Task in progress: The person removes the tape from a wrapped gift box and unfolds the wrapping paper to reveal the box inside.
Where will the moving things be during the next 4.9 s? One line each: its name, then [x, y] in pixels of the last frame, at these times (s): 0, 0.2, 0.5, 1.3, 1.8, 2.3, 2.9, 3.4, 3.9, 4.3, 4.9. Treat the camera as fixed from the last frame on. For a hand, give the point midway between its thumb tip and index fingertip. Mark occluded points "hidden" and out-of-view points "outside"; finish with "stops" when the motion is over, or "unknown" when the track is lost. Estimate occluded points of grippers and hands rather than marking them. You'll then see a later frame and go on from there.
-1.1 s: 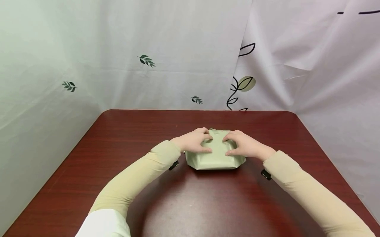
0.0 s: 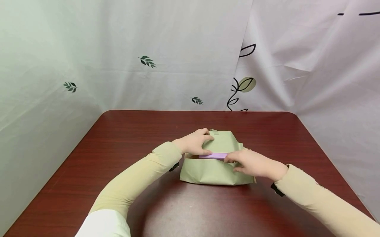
green and cream wrapping paper: [217, 162] [217, 163] [216, 161] [218, 172] [219, 174] [219, 174] [217, 170] stops
left hand: [211, 147] [211, 147] [211, 147] [211, 147] [211, 147] [211, 147] [211, 147] [211, 147] [207, 149] [200, 148] [198, 136]
right hand: [229, 170] [230, 172] [233, 185] [237, 206] [233, 220] [235, 215] [229, 181] [231, 153] [232, 153] [233, 144] [238, 134]

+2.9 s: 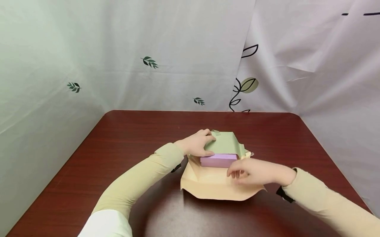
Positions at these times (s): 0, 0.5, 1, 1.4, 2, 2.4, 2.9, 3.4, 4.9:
left hand: [213, 148] [213, 147] [209, 149] [202, 149] [200, 136] [197, 127] [199, 132] [199, 133] [194, 145]
right hand: [230, 182] [233, 153] [233, 154] [235, 145] [240, 135] [245, 125] [244, 120] [238, 124] [238, 140]

